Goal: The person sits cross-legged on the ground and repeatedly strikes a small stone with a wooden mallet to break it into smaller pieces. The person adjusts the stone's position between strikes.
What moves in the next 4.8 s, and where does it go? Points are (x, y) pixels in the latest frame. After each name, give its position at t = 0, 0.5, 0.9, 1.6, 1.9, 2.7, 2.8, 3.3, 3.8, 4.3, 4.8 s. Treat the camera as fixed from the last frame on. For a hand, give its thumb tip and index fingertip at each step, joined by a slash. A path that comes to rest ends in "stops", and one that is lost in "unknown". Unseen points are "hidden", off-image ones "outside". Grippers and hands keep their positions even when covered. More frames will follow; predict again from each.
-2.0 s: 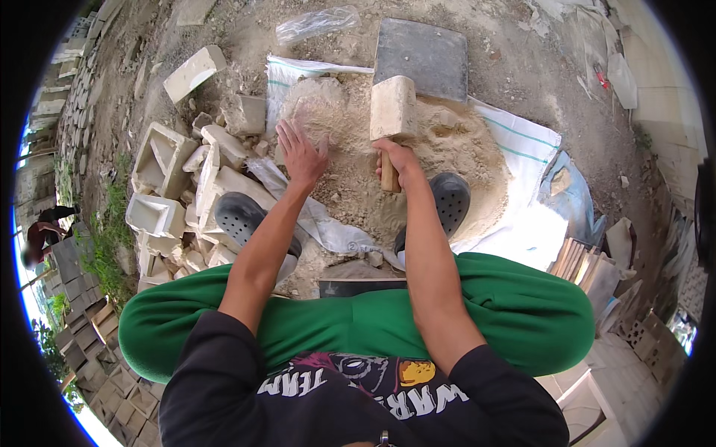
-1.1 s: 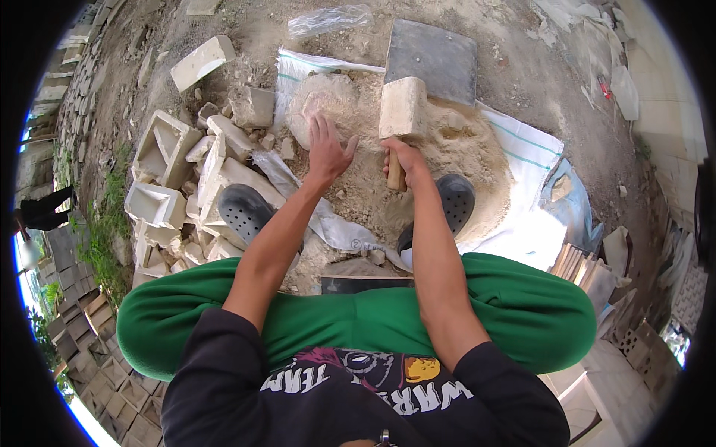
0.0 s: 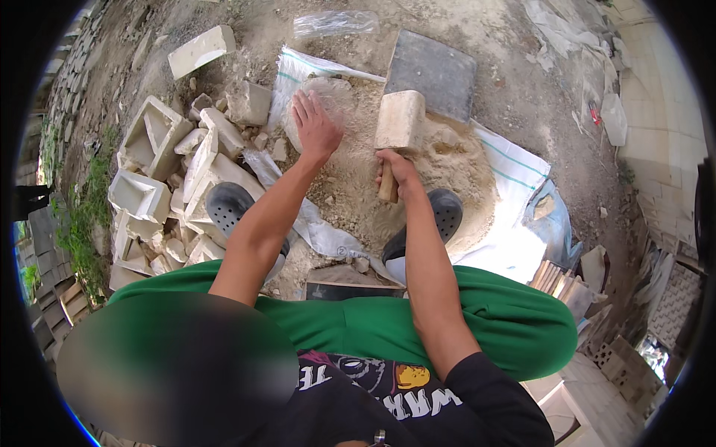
wooden mallet: (398, 129) (402, 129) (402, 129) (405, 129) (403, 128) (404, 130) (404, 130) (404, 130) (396, 123) (364, 80) (352, 106)
small beige stone: (279, 149) (279, 149) (279, 149) (279, 149) (279, 149) (280, 143) (281, 142) (282, 139) (314, 135) stops
left hand: (342, 114)/(320, 94) (344, 146)/(317, 121) (351, 151)/(322, 129) (359, 170)/(350, 147) (361, 190)/(368, 160) (311, 135)/(307, 131) (287, 135)/(281, 128) (291, 143)/(280, 142) (318, 142)/(306, 128) (321, 137)/(313, 132) (318, 137)/(309, 136)
right hand: (378, 153)/(380, 162) (382, 152)/(385, 161) (382, 152)/(386, 162) (387, 152)/(391, 161) (385, 150)/(389, 160) (386, 151)/(390, 161) (386, 151)/(389, 161) (386, 150)/(389, 161) (376, 152)/(382, 157) (338, 128)/(343, 123) (345, 148)/(355, 150)

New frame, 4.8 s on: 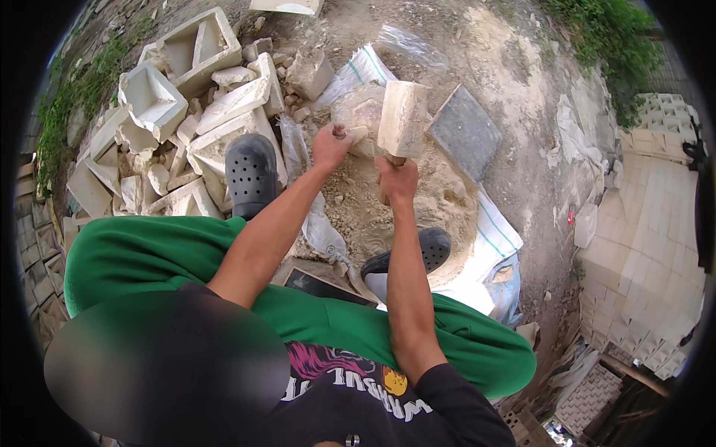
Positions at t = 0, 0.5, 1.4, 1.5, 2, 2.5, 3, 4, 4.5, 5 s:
wooden mallet: (402, 126) (395, 137) (399, 155) (387, 156) (403, 145) (417, 146) (424, 148) (454, 133) (471, 132) (391, 149)
small beige stone: (356, 134) (355, 133) (355, 137) (356, 137) (353, 134) (354, 134) (364, 137) (372, 134) (371, 135) (347, 128)
left hand: (353, 136)/(344, 131) (353, 135)/(345, 132) (353, 138)/(348, 129) (354, 138)/(348, 129) (355, 139)/(347, 128) (357, 140)/(350, 125) (367, 145)/(359, 130) (374, 142)/(367, 127) (375, 145)/(367, 129) (349, 136)/(342, 120)
right hand: (379, 158)/(383, 164) (377, 168)/(382, 172) (367, 177)/(374, 178) (365, 181)/(372, 183) (366, 168)/(376, 167) (387, 170)/(388, 176) (395, 170)/(396, 174) (415, 157)/(412, 163) (426, 153)/(423, 157) (371, 178)/(374, 185)

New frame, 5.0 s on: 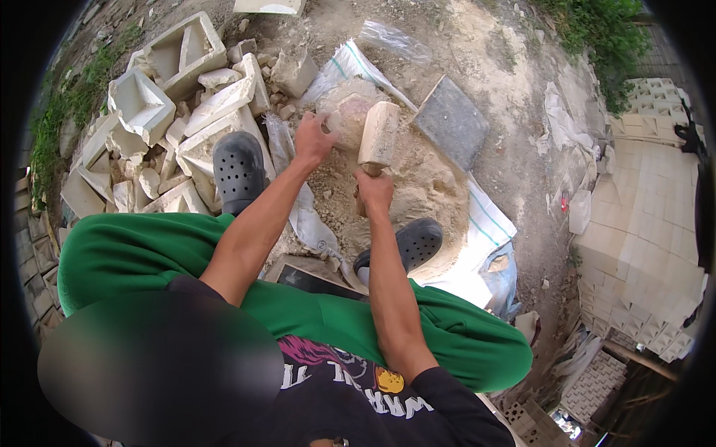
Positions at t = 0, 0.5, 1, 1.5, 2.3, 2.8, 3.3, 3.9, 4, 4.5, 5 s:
wooden mallet: (378, 142) (369, 141) (364, 149) (358, 155) (401, 111) (397, 120) (387, 123) (385, 127) (399, 113) (384, 120) (369, 130)
right hand: (359, 171)/(362, 179) (352, 171)/(359, 175) (345, 179)/(350, 184) (341, 182)/(346, 186) (370, 136)/(369, 139) (365, 146)/(367, 148) (362, 151)/(364, 155) (359, 156)/(363, 156) (363, 142)/(368, 138) (360, 148)/(362, 153) (353, 162)/(355, 167)

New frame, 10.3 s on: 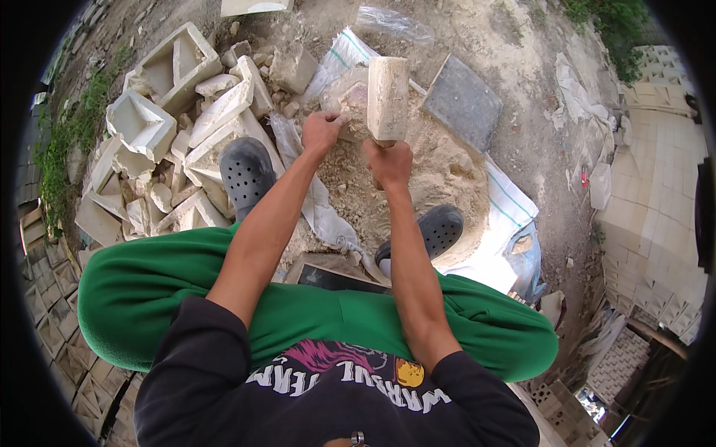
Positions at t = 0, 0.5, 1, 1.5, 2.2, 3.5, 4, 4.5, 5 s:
wooden mallet: (387, 105) (370, 113) (365, 127) (379, 126) (379, 132) (384, 100) (372, 123) (372, 133) (375, 126)
small beige stone: (345, 116) (345, 114) (342, 115) (345, 116) (322, 94) (336, 123) (341, 117) stops
left hand: (345, 118)/(339, 117) (345, 118)/(338, 116) (342, 119)/(337, 117) (347, 119)/(340, 116) (328, 98)/(324, 86) (342, 121)/(336, 118) (344, 119)/(340, 121) stops
right hand: (366, 142)/(373, 146) (359, 153)/(367, 158) (355, 162)/(361, 168) (364, 157)/(371, 160) (365, 170)/(367, 174) (369, 141)/(374, 149) (364, 162)/(371, 164) (362, 167)/(369, 170) (364, 158)/(371, 157)

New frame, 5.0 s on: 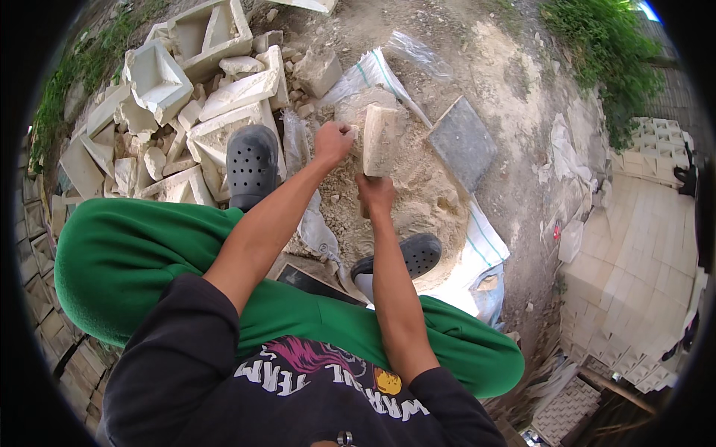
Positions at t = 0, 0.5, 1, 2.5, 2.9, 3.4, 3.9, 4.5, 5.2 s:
wooden mallet: (378, 146) (407, 160) (418, 141) (372, 158) (377, 149) (395, 131) (397, 130) (388, 137) (366, 122)
small beige stone: (352, 132) (356, 132) (356, 126) (348, 129) (343, 124) (340, 122) (338, 119) (334, 124) (331, 123)
left hand: (353, 131)/(349, 133) (358, 133)/(352, 131) (356, 128)/(350, 125) (348, 130)/(342, 127) (342, 127)/(336, 124) (342, 125)/(333, 122) (341, 126)/(335, 123) (336, 127)/(329, 127) (331, 123)/(326, 123)
right hand: (361, 174)/(367, 175) (378, 183)/(379, 189) (386, 169)/(386, 173) (360, 184)/(363, 188) (355, 174)/(362, 172) (362, 159)/(370, 156) (365, 160)/(370, 161) (357, 166)/(368, 167) (346, 156)/(355, 154)

